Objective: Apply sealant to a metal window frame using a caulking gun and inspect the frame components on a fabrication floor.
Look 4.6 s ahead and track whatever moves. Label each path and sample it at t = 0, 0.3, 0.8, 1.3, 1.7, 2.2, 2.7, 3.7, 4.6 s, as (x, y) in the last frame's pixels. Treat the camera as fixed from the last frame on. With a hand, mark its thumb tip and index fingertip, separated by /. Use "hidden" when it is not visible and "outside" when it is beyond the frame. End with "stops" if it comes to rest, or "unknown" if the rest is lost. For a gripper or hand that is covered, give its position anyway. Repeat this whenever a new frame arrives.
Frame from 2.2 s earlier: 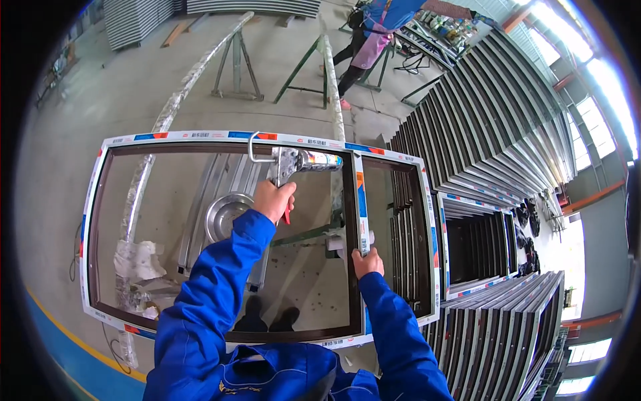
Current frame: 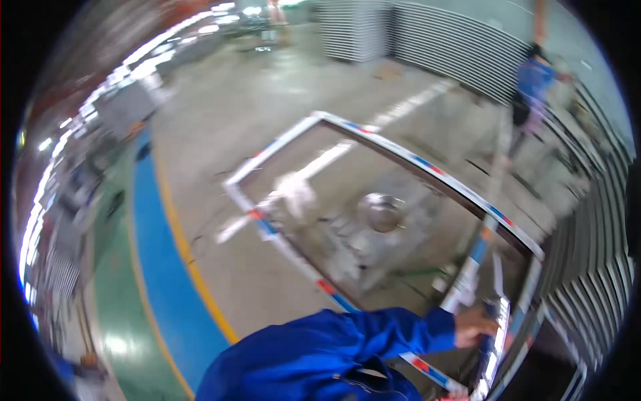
caulking gun with red trigger and sealant cartridge: (492, 351) (495, 342) (499, 373) (477, 378) (475, 370) (478, 362) (474, 361) (476, 361) (480, 357)
left hand: (491, 343)/(506, 323) (499, 312)/(503, 305) (422, 267)/(412, 268) (449, 266)/(434, 260) stops
right hand: outside/(452, 395) (490, 376)/(481, 370) outside/(502, 398) outside/(488, 398) (497, 392)/(487, 388) (499, 379)/(489, 380) stops

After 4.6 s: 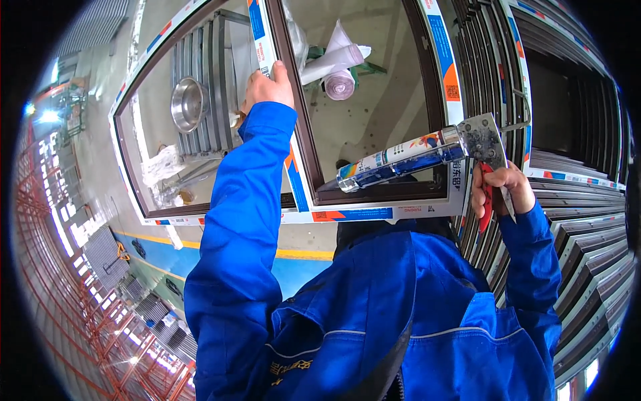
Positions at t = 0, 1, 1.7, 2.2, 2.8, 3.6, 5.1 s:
caulking gun with red trigger and sealant cartridge: (434, 151) (384, 166) (450, 118) outside outside stops
left hand: (279, 62)/(265, 75) (280, 61)/(268, 75) (280, 65)/(272, 76) (278, 69)/(272, 82) (272, 73)/(265, 87) stops
right hand: (494, 178)/(479, 184) (451, 223)/(451, 220) (526, 229)/(506, 182) (396, 17)/(382, 10) (375, 15)/(364, 14) (378, 15)/(367, 15) (373, 14)/(361, 17)

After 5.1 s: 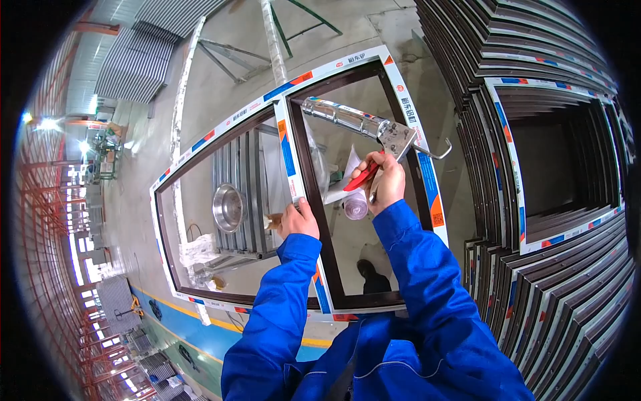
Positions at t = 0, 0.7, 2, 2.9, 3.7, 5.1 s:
caulking gun with red trigger and sealant cartridge: (367, 125) (368, 126) (394, 213) hidden (200, 319) (339, 267)
left hand: (302, 198)/(296, 207) (305, 198)/(301, 207) (318, 190)/(303, 189) (315, 348)/(331, 339) (247, 353)/(238, 331) (310, 281)/(323, 279)
right hand: (378, 154)/(369, 158) (382, 159)/(375, 162) (405, 270)/(405, 252) (287, 360)/(288, 348) (259, 381)/(230, 366) (393, 381)/(398, 376)

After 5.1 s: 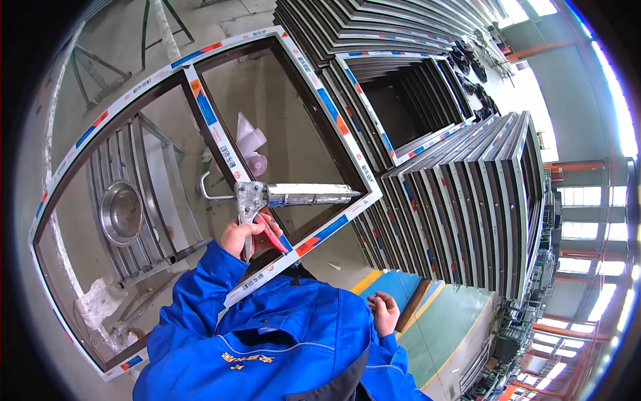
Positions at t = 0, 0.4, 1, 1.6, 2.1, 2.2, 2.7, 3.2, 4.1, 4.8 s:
caulking gun with red trigger and sealant cartridge: (282, 194) (284, 194) (282, 195) (281, 195) (283, 196) (282, 196) (287, 194) (294, 174) (224, 76) (224, 79)
left hand: (260, 226)/(269, 220) (260, 221)/(269, 221) (259, 221)/(265, 224) (259, 222)/(264, 224) (261, 222)/(265, 225) (260, 223)/(264, 226) (263, 221)/(267, 227) (274, 222)/(274, 209) (225, 96)/(224, 93) (221, 94)/(226, 97)

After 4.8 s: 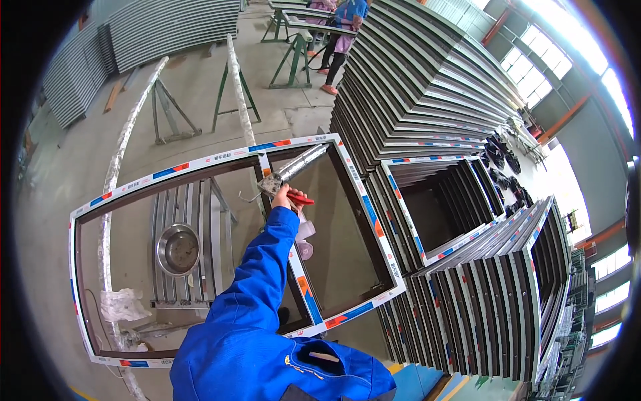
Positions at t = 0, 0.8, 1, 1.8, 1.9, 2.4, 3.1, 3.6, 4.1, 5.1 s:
caulking gun with red trigger and sealant cartridge: (289, 172) (290, 174) (291, 174) (293, 171) (292, 171) (295, 159) (343, 150) (193, 275) outside outside
left hand: (285, 184)/(289, 188) (285, 187)/(288, 190) (286, 187)/(290, 191) (286, 184)/(289, 190) (285, 183)/(287, 189) (285, 171)/(286, 177) (318, 149)/(309, 141) (168, 341)/(171, 322) outside outside
right hand: (373, 376)/(374, 370) (372, 377)/(373, 373) (373, 378)/(374, 374) (371, 376)/(371, 375) (371, 376)/(371, 375) (372, 368)/(372, 367) (384, 347)/(381, 347) (391, 317)/(388, 316) (319, 325)/(318, 324) (248, 343)/(247, 342)

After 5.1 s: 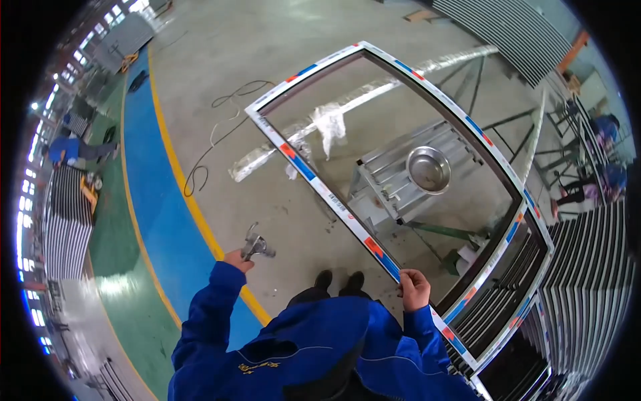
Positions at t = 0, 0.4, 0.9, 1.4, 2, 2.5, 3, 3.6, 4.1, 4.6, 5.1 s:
caulking gun with red trigger and sealant cartridge: (257, 247) (322, 234) (350, 187) (346, 183) (351, 184) (351, 184) (351, 184) (351, 184) (351, 184) (351, 184) hidden
left hand: (253, 264)/(247, 260) (315, 245)/(307, 238) (353, 214)/(349, 214) (354, 211)/(349, 207) (279, 228)/(280, 219) (253, 199)/(253, 192) (283, 131)/(282, 122) (291, 135)/(289, 131) (296, 133)/(291, 135) (258, 144)/(257, 141) (260, 156)/(260, 162)
right hand: (405, 275)/(403, 273) (426, 300)/(423, 299) (397, 320)/(394, 319) (380, 316)/(379, 315) (279, 176)/(261, 187) (199, 129)/(184, 201) (461, 100)/(403, 132) (432, 171)/(431, 174) (423, 186)/(426, 187) (402, 149)/(405, 150) (282, 132)/(284, 133)

